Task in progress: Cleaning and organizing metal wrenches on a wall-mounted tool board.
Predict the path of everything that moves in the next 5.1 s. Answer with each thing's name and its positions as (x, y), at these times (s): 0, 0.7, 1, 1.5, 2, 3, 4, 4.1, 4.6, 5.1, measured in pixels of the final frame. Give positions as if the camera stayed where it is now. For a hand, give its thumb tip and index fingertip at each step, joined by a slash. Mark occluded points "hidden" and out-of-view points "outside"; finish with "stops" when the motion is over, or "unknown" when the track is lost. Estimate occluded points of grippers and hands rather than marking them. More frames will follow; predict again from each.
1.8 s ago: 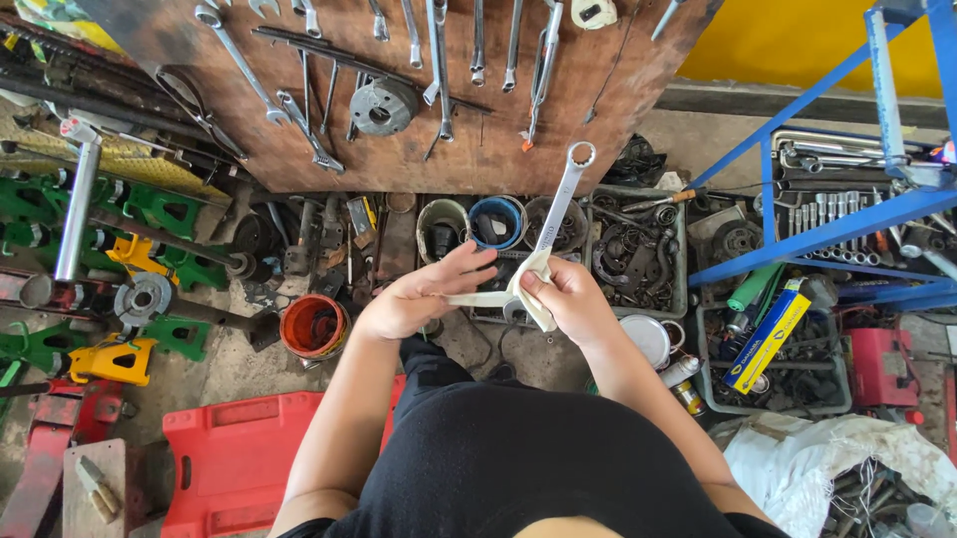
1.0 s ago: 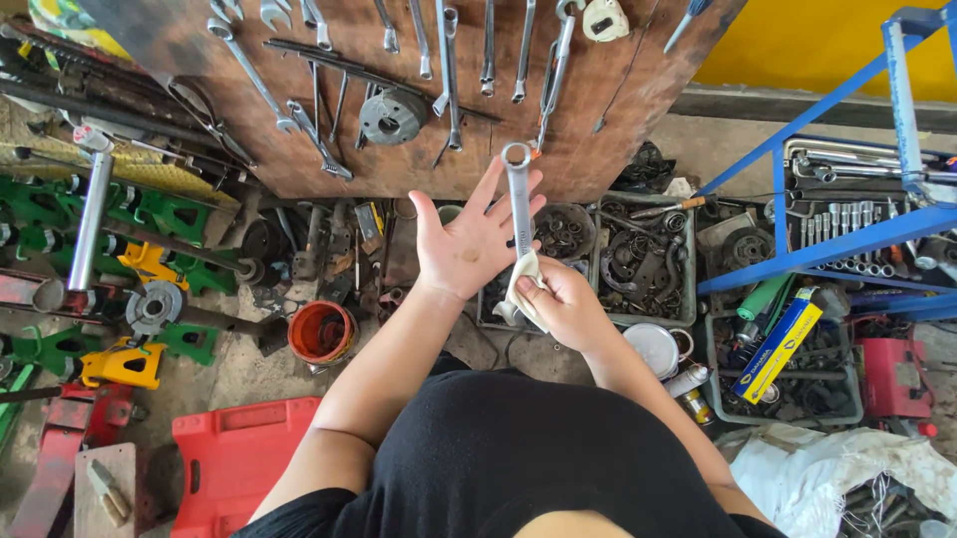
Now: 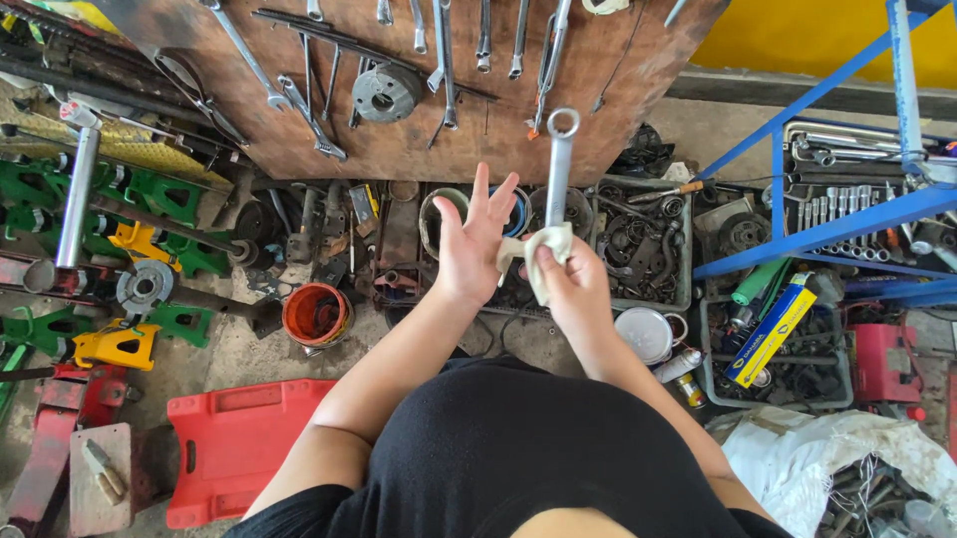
silver combination wrench: (556, 202) (569, 209) (551, 219) (584, 202) (602, 214) (567, 229) (501, 248) (501, 249) (498, 243) (475, 253)
off-white cleaning rag: (541, 257) (545, 266) (524, 255) (546, 265) (553, 268) (542, 282) (506, 264) (505, 268) (504, 259) (501, 267)
left hand: (431, 198)/(487, 166) (432, 186)/(488, 151) (434, 189)/(490, 149) (430, 185)/(489, 151) (534, 282)/(526, 256) (518, 263)/(518, 264) (428, 186)/(487, 165) (429, 182)/(490, 162) (435, 183)/(502, 164) (442, 185)/(509, 166)
right hand: (542, 246)/(529, 243) (548, 258)/(537, 254) (528, 253)/(520, 249) (558, 246)/(549, 247) (569, 242)/(557, 244) (539, 263)/(524, 254) (501, 267)/(484, 250) (500, 271)/(483, 258) (512, 266)/(492, 255) (504, 271)/(479, 251)

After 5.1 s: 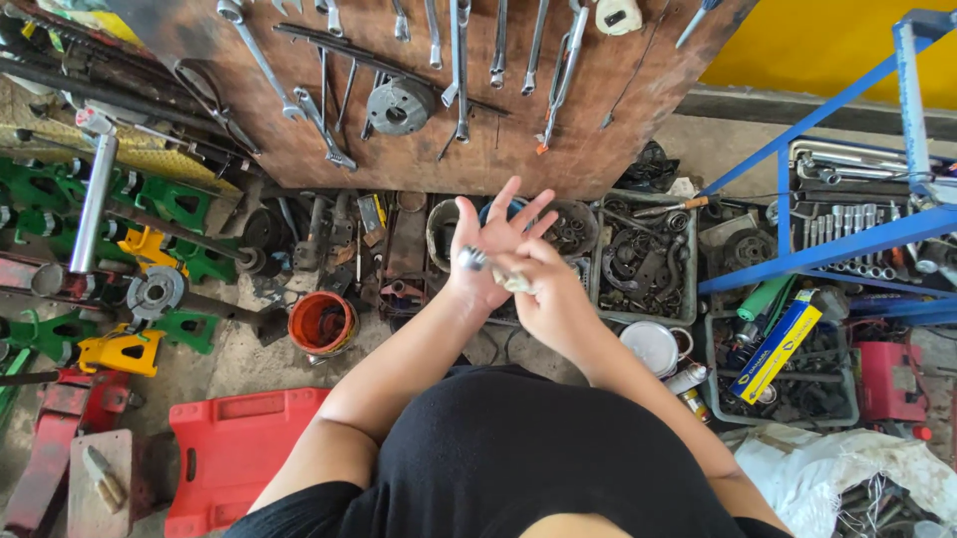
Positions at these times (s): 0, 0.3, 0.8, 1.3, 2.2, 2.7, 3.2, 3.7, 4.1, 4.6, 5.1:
silver combination wrench: (487, 265) (506, 252) (484, 266) (531, 249) (525, 245) (525, 246) (519, 231) (526, 221) (500, 224) (509, 237) (509, 238)
off-white cleaning rag: (513, 278) (520, 269) (511, 278) (523, 276) (523, 258) (538, 272) (528, 279) (528, 287) (508, 301) (519, 284) (512, 293)
left hand: (454, 197)/(519, 179) (448, 197)/(517, 180) (446, 197)/(508, 181) (448, 199)/(507, 181) (524, 205)/(532, 209) (525, 211)/(532, 217) (518, 202)/(529, 205) (525, 198)/(537, 201) (490, 184)/(503, 186) (505, 215)/(521, 216) (506, 212)/(520, 211)
right hand: (516, 283)/(492, 262) (530, 275)/(506, 259) (514, 283)/(484, 262) (529, 283)/(500, 268) (549, 248)/(524, 249) (565, 241)/(540, 233) (578, 225)/(542, 220) (525, 237)/(519, 232) (507, 275)/(507, 268) (531, 243)/(528, 239) (513, 262)/(510, 253)

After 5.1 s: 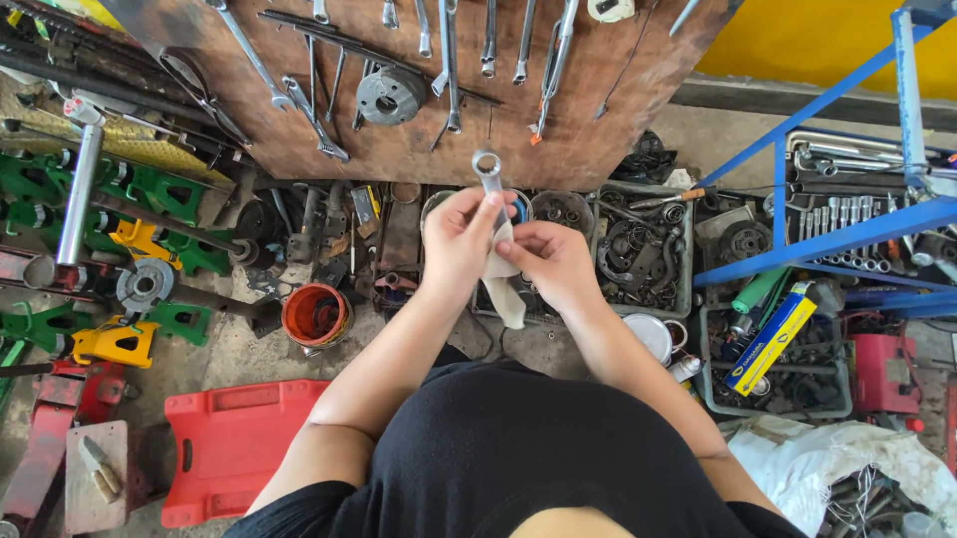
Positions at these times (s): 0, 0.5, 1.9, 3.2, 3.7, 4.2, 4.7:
silver combination wrench: (499, 224) (500, 223) (508, 260) (504, 270) (514, 257) (522, 262) (517, 264)
off-white cleaning rag: (502, 279) (500, 265) (543, 268) (540, 251) (553, 242) (560, 254) (551, 263)
left hand: (496, 196)/(510, 196) (490, 192)/(504, 193) (490, 269)/(480, 269) (490, 285)/(494, 287) (494, 273)/(497, 260) (505, 275)/(510, 260) (500, 281)/(507, 275)
right hand: (504, 248)/(501, 239) (506, 243)/(505, 238) (534, 258)/(533, 254) (549, 235)/(555, 231) (567, 239)/(583, 235) (564, 221)/(578, 218) (573, 201)/(576, 186)

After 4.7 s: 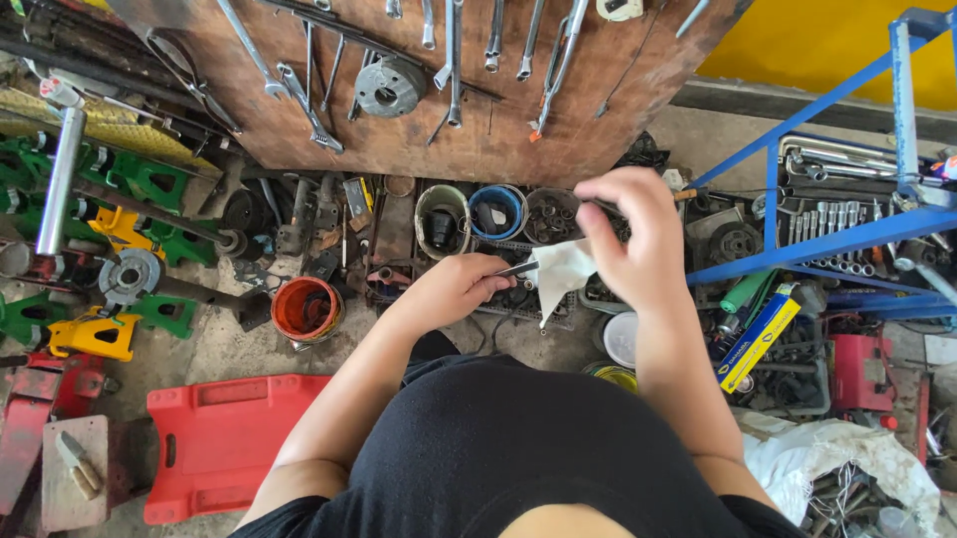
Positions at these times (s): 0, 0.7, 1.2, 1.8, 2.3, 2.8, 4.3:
silver combination wrench: (520, 269) (526, 275) (537, 278) (520, 264) (512, 258) (514, 263) (452, 253)
off-white cleaning rag: (559, 271) (556, 262) (564, 277) (550, 264) (543, 256) (552, 256) (491, 282)
left hand: (503, 285)/(509, 279) (515, 290)/(520, 296) (532, 295)/(537, 304) (502, 282)/(506, 290) (499, 277)/(506, 285) (497, 283)/(508, 291) (466, 267)/(456, 266)
right hand: (583, 208)/(587, 194) (563, 254)/(566, 248) (579, 244)/(579, 253) (553, 260)/(560, 249) (553, 237)/(563, 239) (560, 254)/(569, 255) (476, 289)/(470, 274)

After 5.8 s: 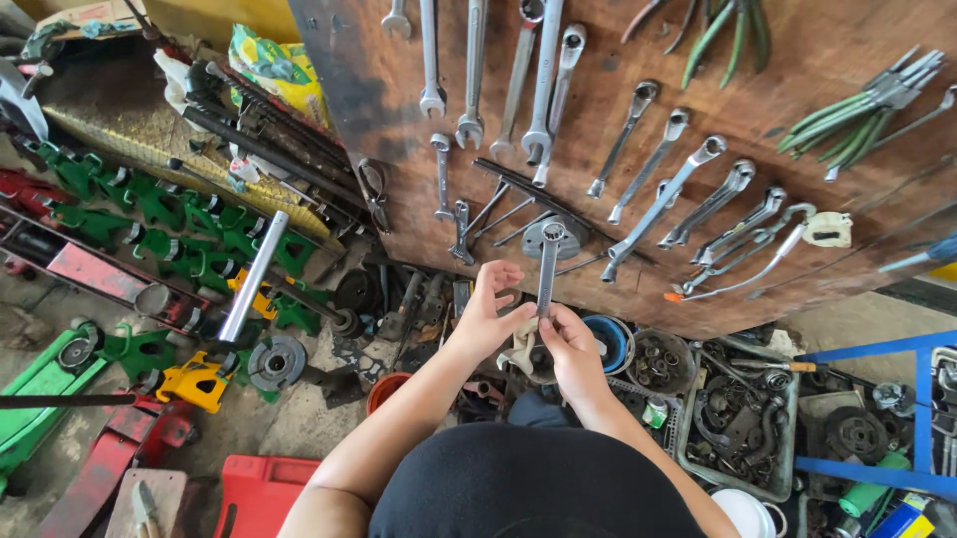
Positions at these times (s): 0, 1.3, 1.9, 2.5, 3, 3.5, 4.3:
silver combination wrench: (546, 284) (613, 93) (605, 69) outside outside outside outside
off-white cleaning rag: (520, 350) (584, 146) (588, 114) (600, 58) outside outside (523, 14)
left hand: (533, 311)/(513, 268) (562, 23)/(549, 39) outside outside outside outside outside
right hand: (542, 321)/(533, 314) (608, 121)/(593, 122) (607, 90)/(589, 95) (623, 20)/(604, 24) outside outside outside

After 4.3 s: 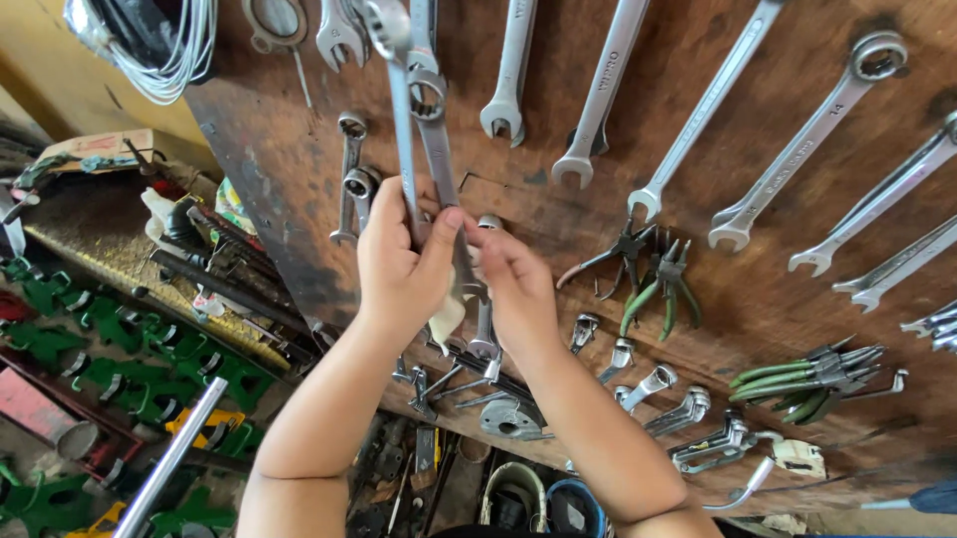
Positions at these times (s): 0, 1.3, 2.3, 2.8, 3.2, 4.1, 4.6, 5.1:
silver combination wrench: (444, 179) (398, 165) (469, 49) (511, 51) (511, 51) hidden hidden hidden
silver combination wrench: (404, 134) (351, 121) (446, 11) (459, 3) (463, 6) (502, 28) (506, 101) (506, 101)
silver combination wrench: (514, 52) (464, 42) (668, 129) (673, 140) (675, 165) (668, 220) (602, 338) (484, 510)
off-white cleaning rag: (449, 311) (448, 197) (554, 319) (563, 339) (577, 353) (588, 397) (560, 499) outside
left hand: (454, 210)/(437, 194) (404, 195)/(388, 186) (475, 4)/outside outside (480, 58)/(461, 26) (517, 57)/(485, 5) (527, 344)/(503, 269) outside/(495, 534)
right hand: (486, 246)/(467, 238) (455, 92)/(454, 78) (582, 243)/(572, 238) (588, 267)/(578, 261) (598, 285)/(588, 278) (608, 327)/(598, 316) (570, 435)/(558, 419) outside

